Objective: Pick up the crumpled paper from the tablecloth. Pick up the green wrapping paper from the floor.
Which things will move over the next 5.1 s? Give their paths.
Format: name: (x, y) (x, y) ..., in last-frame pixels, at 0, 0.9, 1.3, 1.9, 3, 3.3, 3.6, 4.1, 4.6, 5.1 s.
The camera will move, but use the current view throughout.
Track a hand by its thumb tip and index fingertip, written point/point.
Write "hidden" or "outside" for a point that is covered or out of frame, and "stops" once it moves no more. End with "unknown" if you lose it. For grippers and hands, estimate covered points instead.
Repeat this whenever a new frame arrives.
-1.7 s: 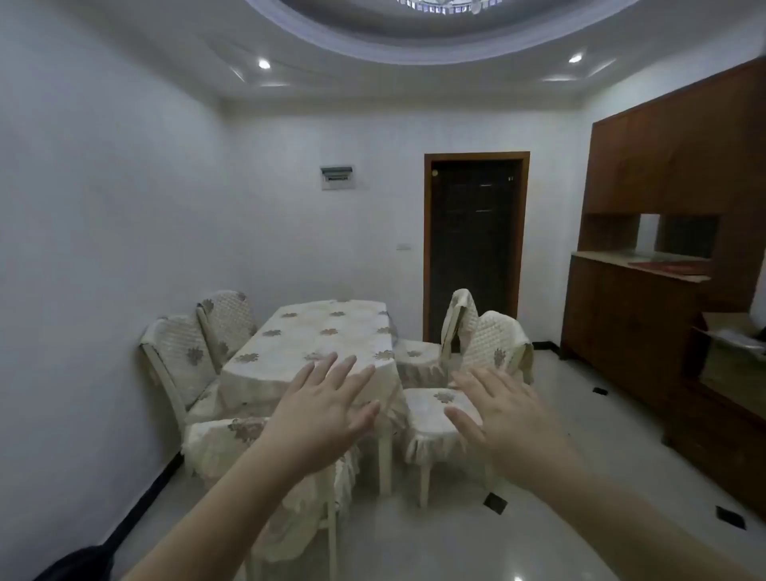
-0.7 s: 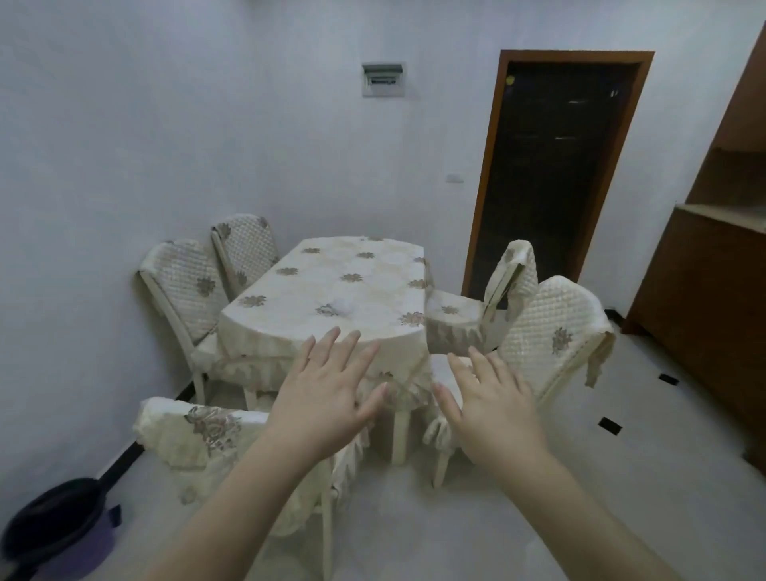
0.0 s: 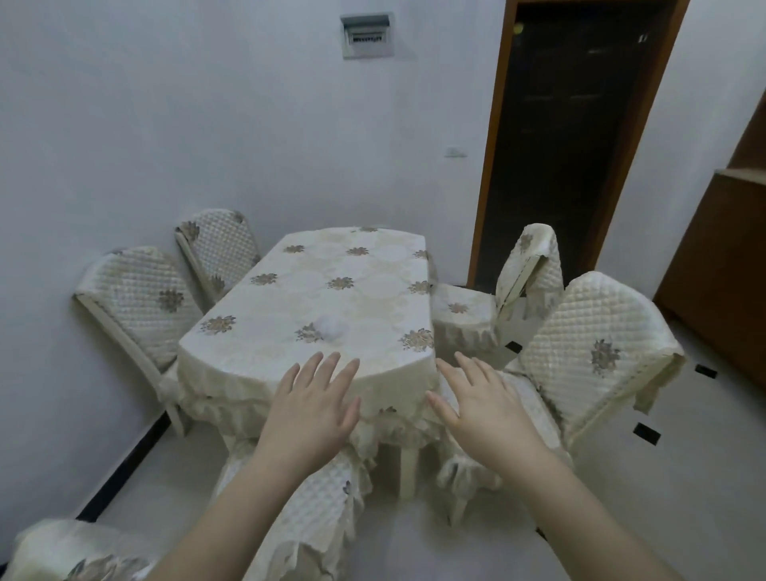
large white crumpled paper: (330, 327) (330, 327) (330, 327) hidden (324, 314) (331, 308) (338, 308) hidden hidden hidden
left hand: (354, 397)/(350, 364) (329, 318)/(319, 311) (330, 319)/(321, 312) (347, 324)/(325, 315) (323, 316)/(329, 317) (335, 310)/(330, 316) (339, 305)/(335, 313) (379, 322)/(372, 333) (469, 336)/(459, 342) (687, 370)/(672, 371)
right hand: (431, 386)/(439, 352) (355, 307)/(357, 294) (350, 311)/(355, 306) (364, 310)/(365, 309) (362, 305)/(359, 299) (366, 306)/(363, 302) (375, 304)/(373, 301) (414, 316)/(414, 309) (505, 335)/(507, 328) (743, 393)/(748, 389)

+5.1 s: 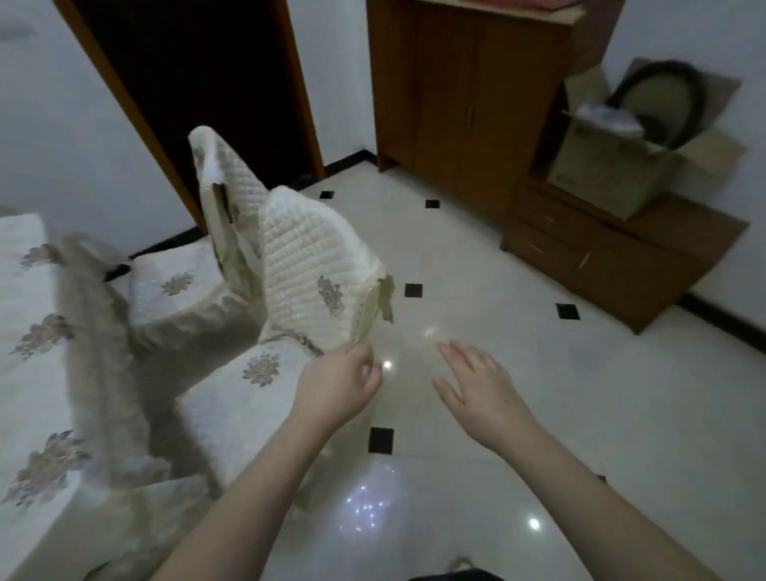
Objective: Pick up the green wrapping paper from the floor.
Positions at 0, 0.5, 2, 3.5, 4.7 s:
large white crumpled paper: hidden (413, 285) (363, 126) (221, 91) (127, 69)
left hand: (377, 361)/(364, 372) (412, 259)/(417, 262) (358, 115)/(359, 116) (212, 84)/(217, 84) (116, 69)/(119, 65)
right hand: (435, 372)/(441, 341) (485, 298)/(487, 283) (395, 121)/(391, 119) (244, 81)/(234, 78) (145, 71)/(134, 75)

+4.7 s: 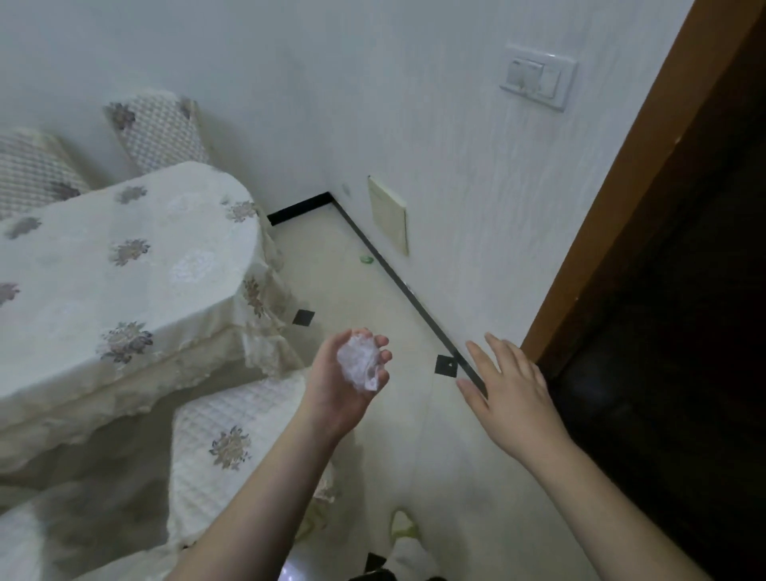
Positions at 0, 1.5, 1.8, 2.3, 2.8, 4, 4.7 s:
large white crumpled paper: (359, 362) (265, 186) (217, 180) (184, 172) (188, 161) (221, 158) (278, 134)
small off-white crumpled paper: (226, 201) (226, 201) (226, 201) (226, 201) hidden (277, 175) hidden
left hand: (361, 333)/(374, 336) (256, 174)/(264, 170) (207, 170)/(214, 165) (175, 163)/(180, 159) (179, 156)/(184, 152) (219, 150)/(222, 147) (277, 129)/(280, 123)
right hand: (461, 374)/(471, 338) (306, 176)/(303, 172) (257, 170)/(250, 159) (221, 177)/(211, 165) (214, 188)/(202, 184) (264, 167)/(276, 174) (320, 151)/(327, 158)

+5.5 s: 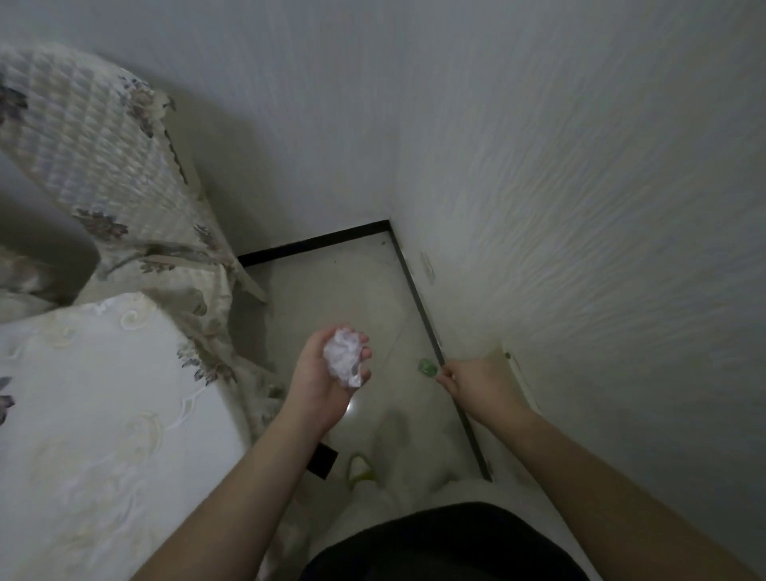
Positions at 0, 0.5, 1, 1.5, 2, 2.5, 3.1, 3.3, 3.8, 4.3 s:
large white crumpled paper: (343, 356) (370, 326) (385, 342) (387, 351) (382, 354) (384, 360) (363, 357) (343, 356) (288, 351) (271, 337)
small off-white crumpled paper: hidden (436, 326) hidden hidden hidden hidden hidden (451, 349) hidden hidden
left hand: (342, 330)/(354, 331) (367, 309)/(375, 308) (382, 329)/(389, 331) (386, 340)/(391, 342) (383, 343)/(386, 346) (385, 348)/(388, 349) (362, 340)/(368, 339) (341, 334)/(350, 333) (287, 317)/(297, 319) (275, 297)/(283, 299)
right hand: (438, 368)/(451, 377) (435, 347)/(431, 339) (423, 366)/(421, 350) (424, 374)/(421, 357) (427, 374)/(420, 362) (430, 371)/(424, 364) (441, 356)/(440, 357) (443, 353)/(435, 349) (410, 297)/(428, 317) (422, 283)/(407, 295)

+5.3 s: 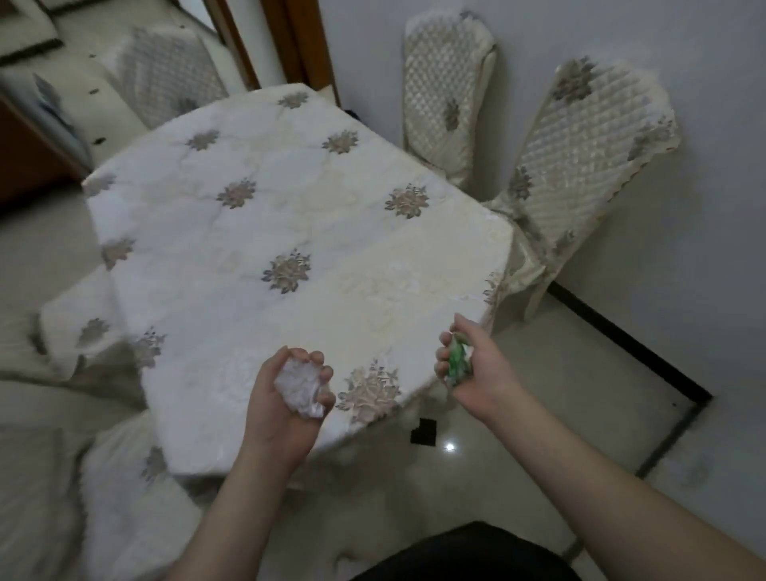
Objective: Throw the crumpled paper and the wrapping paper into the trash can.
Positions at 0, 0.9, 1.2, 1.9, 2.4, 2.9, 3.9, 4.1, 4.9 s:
large white crumpled paper: (300, 386) outside outside hidden hidden hidden outside outside outside
small off-white crumpled paper: (468, 353) (53, 479) outside outside outside outside outside outside outside
green wrapping paper: (456, 359) (34, 490) outside outside outside outside outside outside outside
left hand: (302, 351)/(306, 359) outside outside unknown
right hand: (449, 317)/(452, 333) (6, 465)/(14, 474) outside outside outside outside outside outside outside

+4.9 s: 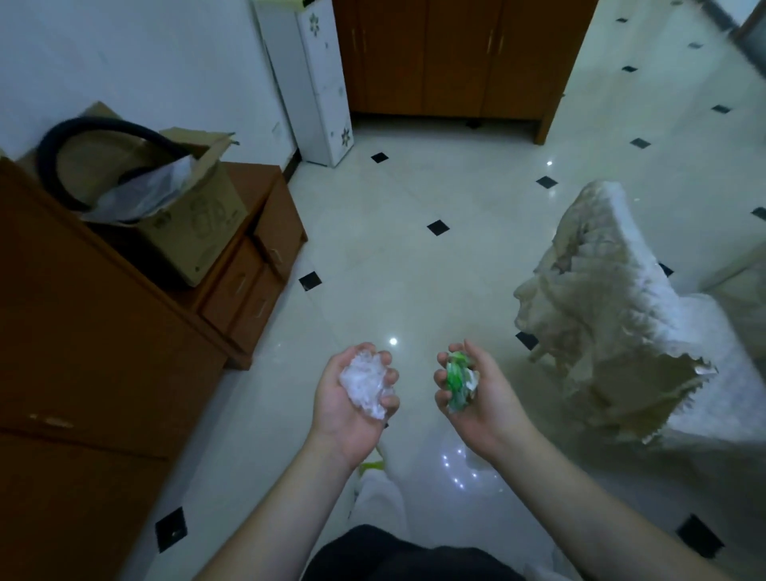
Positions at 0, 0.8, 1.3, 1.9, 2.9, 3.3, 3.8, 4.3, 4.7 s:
large white crumpled paper: (365, 382) (405, 163) (456, 88) (511, 32) outside outside outside outside outside
small off-white crumpled paper: (472, 381) (472, 172) (515, 90) (561, 43) (761, 13) outside outside outside outside
green wrapping paper: (457, 380) (464, 172) (508, 91) (553, 44) (754, 13) outside outside outside outside
left hand: (366, 350)/(375, 352) (411, 149)/(414, 148) (461, 76)/(465, 76) (519, 23)/(522, 22) outside outside outside outside outside
right hand: (456, 341)/(451, 351) (469, 152)/(465, 155) (509, 75)/(508, 78) (562, 32)/(559, 32) outside outside outside outside outside

